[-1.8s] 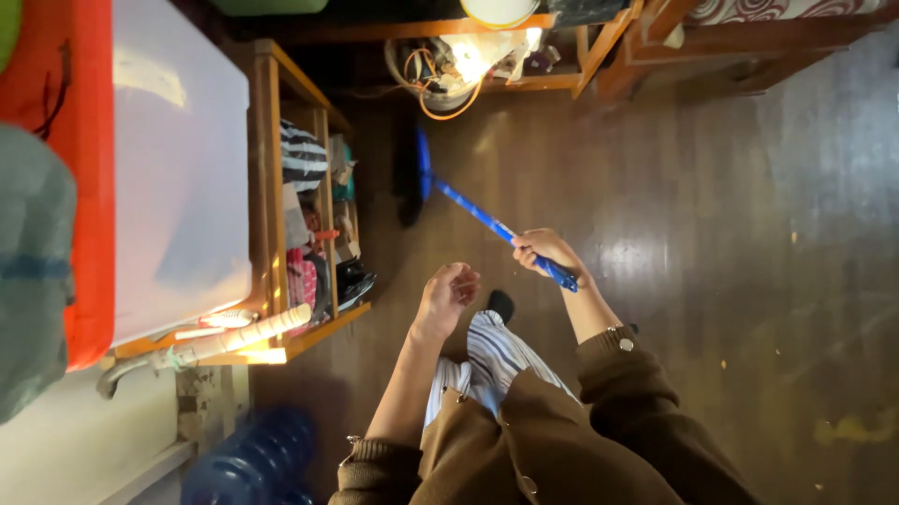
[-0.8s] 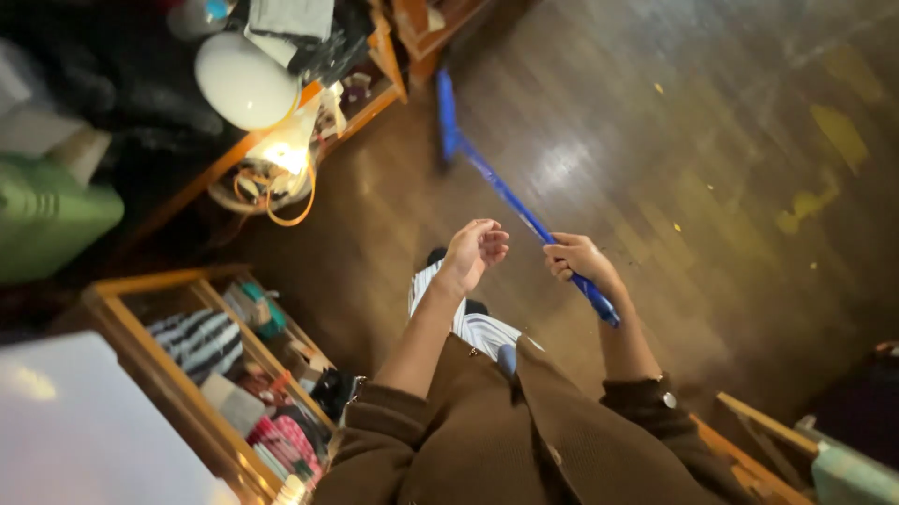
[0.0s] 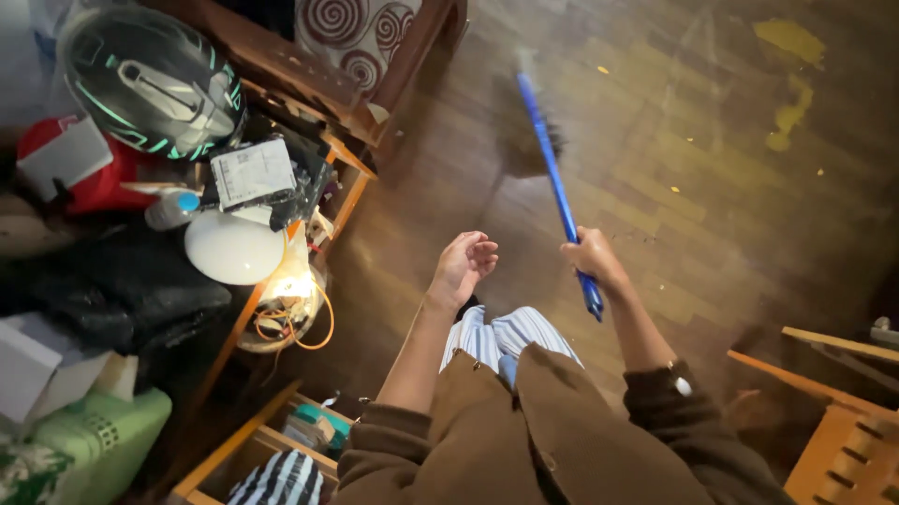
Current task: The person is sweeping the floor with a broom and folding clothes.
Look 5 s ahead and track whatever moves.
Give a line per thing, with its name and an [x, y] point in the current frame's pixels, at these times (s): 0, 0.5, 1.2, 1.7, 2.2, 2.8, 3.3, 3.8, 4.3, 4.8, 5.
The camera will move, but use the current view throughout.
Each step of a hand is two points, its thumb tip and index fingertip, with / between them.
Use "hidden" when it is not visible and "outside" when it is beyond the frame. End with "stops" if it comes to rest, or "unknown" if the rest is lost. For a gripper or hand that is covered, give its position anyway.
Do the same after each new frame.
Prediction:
blue broom with black bristles: [552, 171] [516, 176] [494, 62] [509, 42] [596, 46] [647, 48] [705, 26] [717, 191] [631, 153] [725, 121] [726, 207]
left hand: [476, 235]/[481, 238] [468, 193]/[474, 196] [500, 96]/[506, 98] [525, 73]/[532, 76] [530, 69]/[535, 73] [595, 35]/[599, 40] [642, 17]/[643, 23] [662, 54]/[659, 64] [654, 70]/[650, 80] [662, 78]/[657, 87] [672, 84]/[666, 92]
right hand: [566, 246]/[570, 248] [571, 214]/[565, 213] [560, 92]/[557, 91] [565, 89]/[551, 83] [660, 70]/[653, 71] [714, 96]/[699, 92] [691, 98]/[697, 97] [656, 214]/[649, 221] [603, 153]/[598, 155] [666, 162]/[662, 162] [652, 218]/[649, 221]

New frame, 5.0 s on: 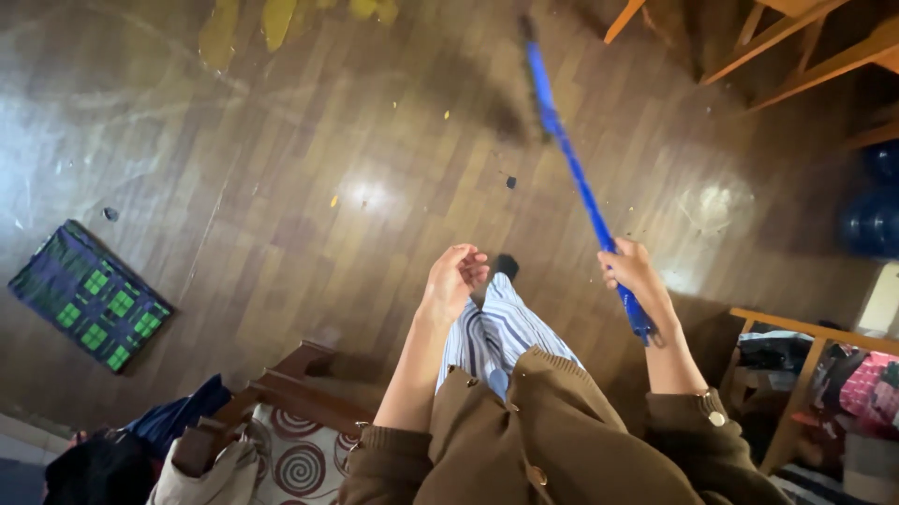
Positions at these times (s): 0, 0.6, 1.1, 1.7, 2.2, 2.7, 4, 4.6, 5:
blue broom with black bristles: [577, 175] [534, 166] [616, 63] [572, 60] outside outside outside outside outside
left hand: [463, 247]/[471, 251] [508, 159]/[514, 164] [549, 108]/[554, 114] [571, 37]/[576, 46] outside outside outside outside outside
right hand: [597, 252]/[598, 252] [539, 208]/[538, 214] [652, 132]/[649, 137] [567, 118]/[572, 132] [622, 20]/[620, 23] outside outside outside outside

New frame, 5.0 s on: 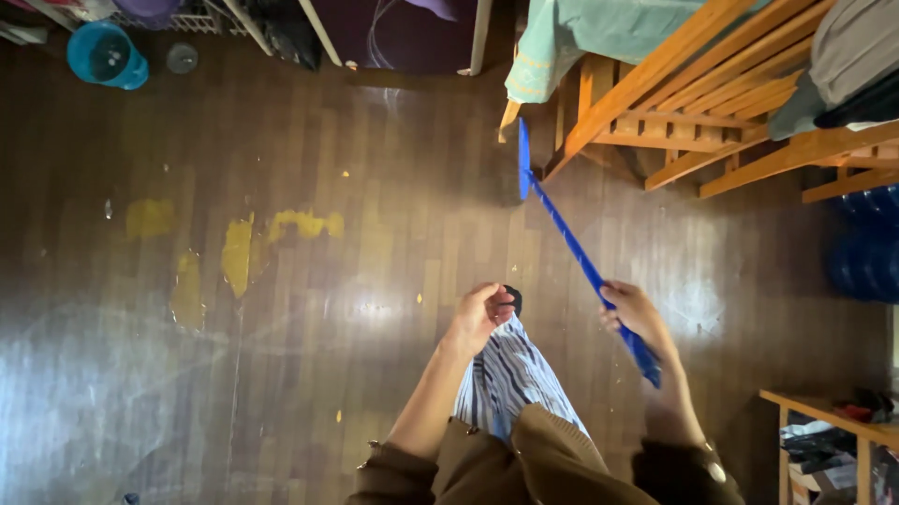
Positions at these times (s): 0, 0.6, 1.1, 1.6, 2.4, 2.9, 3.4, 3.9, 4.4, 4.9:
blue broom with black bristles: [569, 238] [564, 187] [582, 243] [592, 304] [552, 243] [532, 292] [501, 306] [413, 310] [517, 172] [519, 16]
left hand: [494, 283]/[501, 289] [472, 289]/[478, 293] [486, 286]/[493, 291] [522, 321]/[528, 328] [500, 320]/[506, 326] [514, 323]/[521, 329] [464, 341]/[471, 346] [413, 332]/[419, 336] [431, 247]/[438, 252] [449, 150]/[455, 156]
right hand: [600, 288]/[593, 288] [583, 228]/[583, 232] [628, 295]/[615, 287] [647, 381]/[632, 365] [570, 283]/[569, 292] [601, 364]/[591, 352] [518, 384]/[521, 381] [475, 344]/[470, 344] [536, 219]/[536, 217] [522, 46]/[523, 49]

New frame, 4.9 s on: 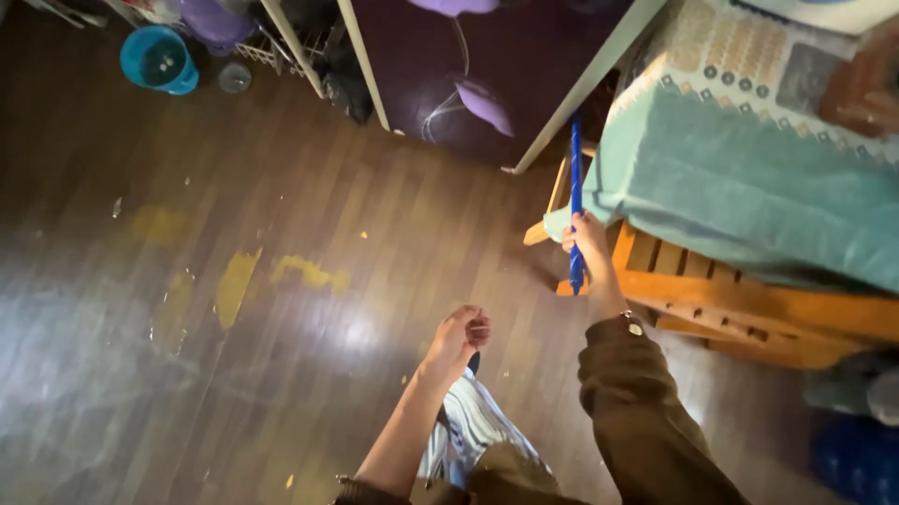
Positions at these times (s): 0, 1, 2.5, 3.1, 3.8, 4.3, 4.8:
blue broom with black bristles: [576, 182] [589, 173] [461, 326] [391, 301] [377, 277] [318, 309] [423, 335]
left hand: [476, 309]/[480, 315] [502, 267]/[506, 273] [407, 361]/[413, 369] [355, 379]/[359, 386] [344, 361]/[353, 364] [316, 395]/[326, 398] [267, 460]/[279, 461]
right hand: [572, 210]/[572, 213] [580, 209]/[579, 202] [473, 392]/[475, 385] [453, 370]/[460, 373] [399, 329]/[403, 336] [394, 332]/[396, 333] [432, 388]/[433, 397]

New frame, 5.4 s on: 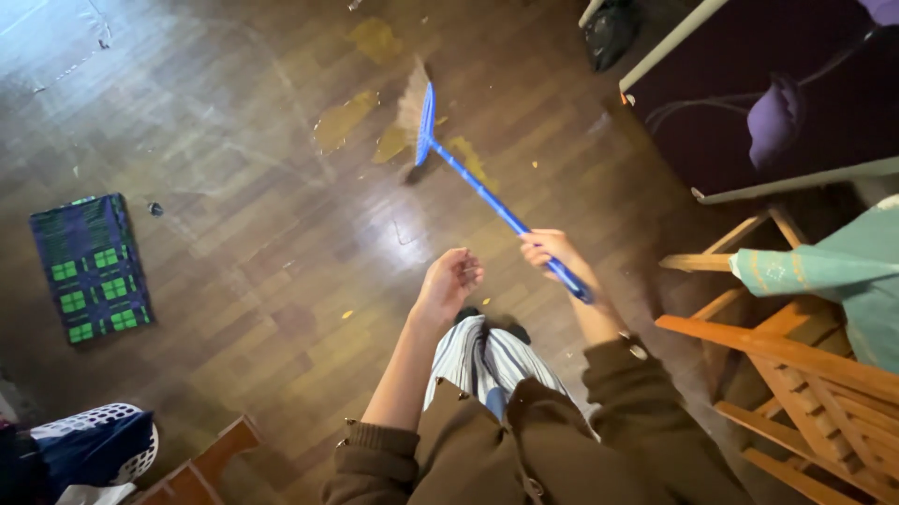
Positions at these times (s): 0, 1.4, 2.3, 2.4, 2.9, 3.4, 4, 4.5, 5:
blue broom with black bristles: [476, 185] [540, 47] outside outside outside outside outside outside outside
left hand: [463, 250]/[468, 254] [540, 73]/[548, 80] outside outside outside outside outside outside outside
right hand: [523, 234]/[522, 236] [602, 99]/[595, 99] [586, 10]/[590, 13] outside outside outside [505, 7]/[508, 10] outside [479, 33]/[481, 33]

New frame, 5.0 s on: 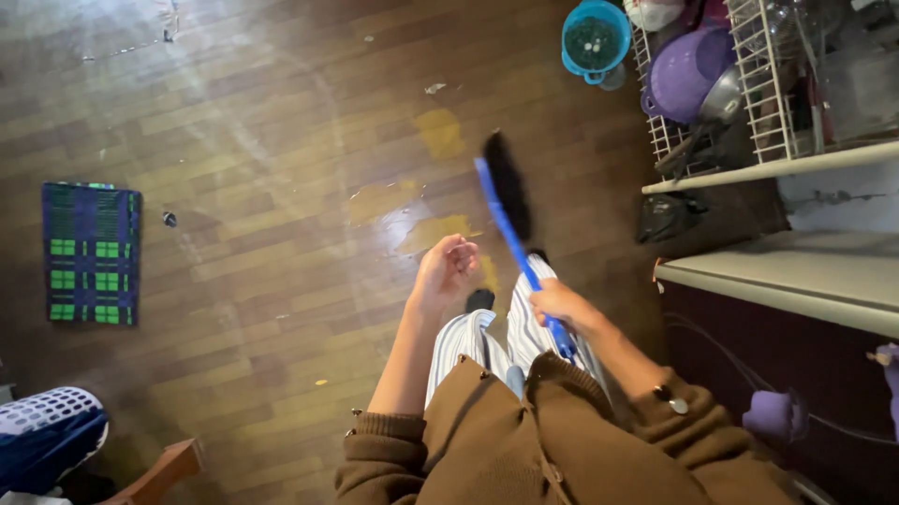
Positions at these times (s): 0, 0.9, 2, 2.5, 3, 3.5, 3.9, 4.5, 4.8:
blue broom with black bristles: [517, 250] [588, 98] outside outside outside outside outside outside outside
left hand: [456, 237]/[461, 242] [502, 107]/[509, 111] outside outside outside outside outside outside outside
right hand: [528, 296]/[530, 298] [585, 145]/[593, 148] outside outside outside outside outside outside outside

